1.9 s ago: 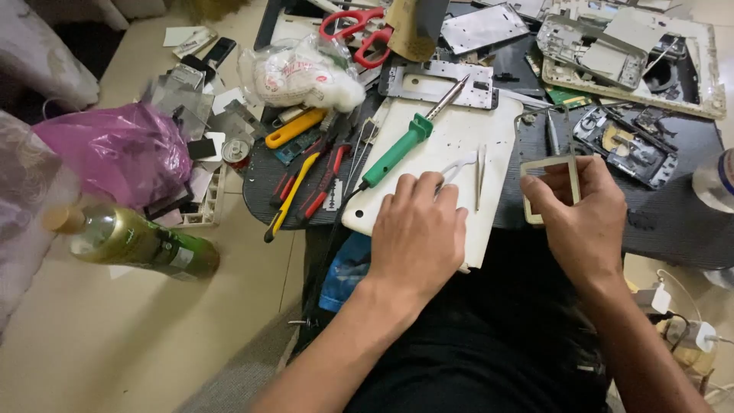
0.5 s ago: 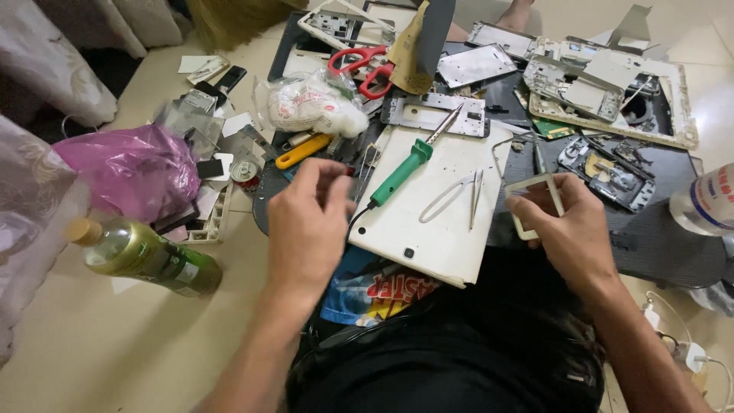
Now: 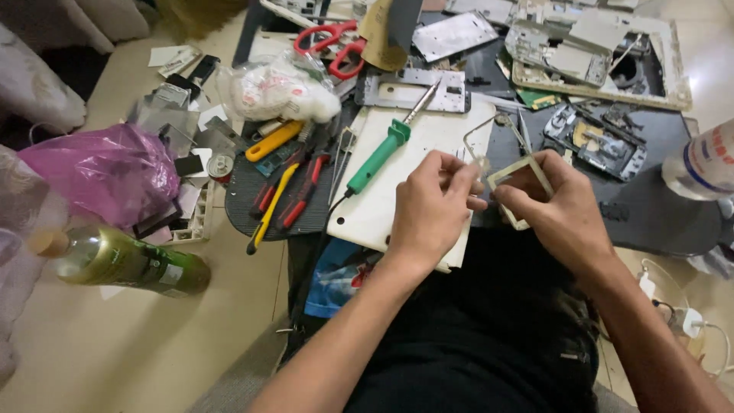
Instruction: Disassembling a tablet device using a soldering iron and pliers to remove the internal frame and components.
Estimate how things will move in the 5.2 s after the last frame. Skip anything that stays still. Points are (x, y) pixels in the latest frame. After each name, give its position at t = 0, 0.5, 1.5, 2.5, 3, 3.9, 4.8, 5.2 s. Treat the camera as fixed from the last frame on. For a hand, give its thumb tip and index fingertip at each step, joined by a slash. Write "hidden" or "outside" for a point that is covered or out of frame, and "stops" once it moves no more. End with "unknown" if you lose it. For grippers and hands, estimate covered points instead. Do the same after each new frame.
white-silver phone housing frame: (510, 170) (516, 167) (513, 171) (515, 171) (515, 171) (518, 168) (515, 138) (518, 141)
left hand: (473, 171)/(469, 179) (476, 167)/(477, 178) (474, 173)/(469, 178) (478, 173)/(477, 181) (480, 177)/(478, 185) (485, 173)/(487, 180) (475, 146)/(475, 150) (468, 158)/(471, 162)
right hand: (502, 195)/(514, 184) (505, 194)/(518, 178) (501, 196)/(516, 181) (506, 194)/(517, 181) (506, 198)/(519, 181) (513, 191)/(519, 180) (540, 138)/(528, 153) (534, 155)/(542, 156)

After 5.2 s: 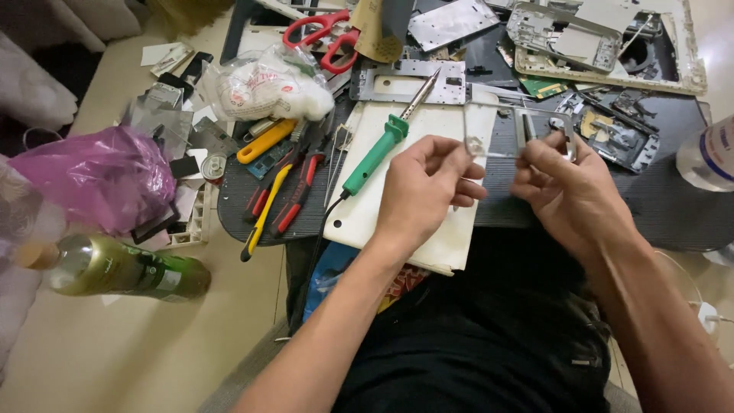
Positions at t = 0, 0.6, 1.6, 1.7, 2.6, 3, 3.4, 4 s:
white-silver phone housing frame: (518, 133) (516, 138) (484, 158) stops
left hand: (465, 153)/(469, 157) (464, 193)/(466, 205) (465, 186)/(466, 183) stops
right hand: (537, 148)/(545, 148) (542, 132)/(545, 115) (502, 152)/(521, 116) (501, 152)/(524, 116) (501, 151)/(523, 117) (499, 152)/(524, 114) (500, 153)/(522, 116) (498, 152)/(518, 115)

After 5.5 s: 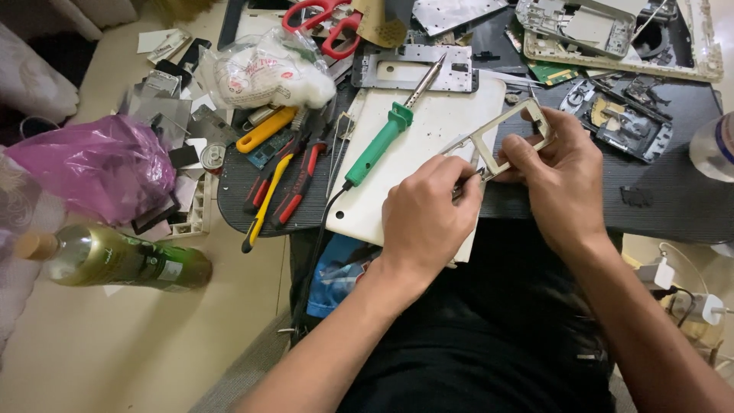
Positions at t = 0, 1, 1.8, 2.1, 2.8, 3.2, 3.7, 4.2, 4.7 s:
right hand: (509, 142)/(532, 110) (506, 142)/(526, 110) (506, 143)/(523, 110) (507, 141)/(526, 111) stops

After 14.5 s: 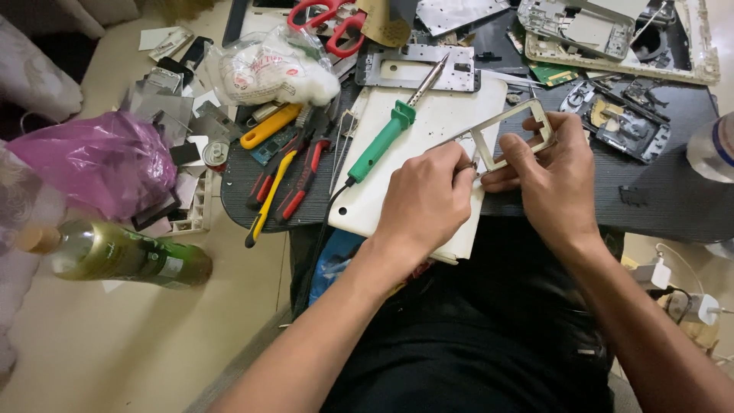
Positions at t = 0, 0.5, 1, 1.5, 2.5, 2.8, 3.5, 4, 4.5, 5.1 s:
white-silver phone housing frame: (492, 143) (492, 142) (493, 141) (495, 141) (493, 143) (492, 143) (492, 143) (493, 143) (498, 140) (484, 113)
left hand: (465, 173)/(461, 180) (465, 173)/(461, 180) (469, 170)/(465, 176) (467, 172)/(466, 175) (466, 170)/(463, 177) (465, 171)/(462, 179) (466, 171)/(463, 176) (465, 170)/(462, 176) (473, 168)/(469, 178) (490, 157)/(488, 166)
right hand: (506, 140)/(529, 129) (506, 139)/(529, 127) (508, 138)/(532, 126) (508, 138)/(531, 126) (508, 139)/(529, 127) (508, 138)/(530, 127) (506, 139)/(528, 128) (508, 138)/(529, 126) (521, 132)/(539, 114) (499, 142)/(514, 107)

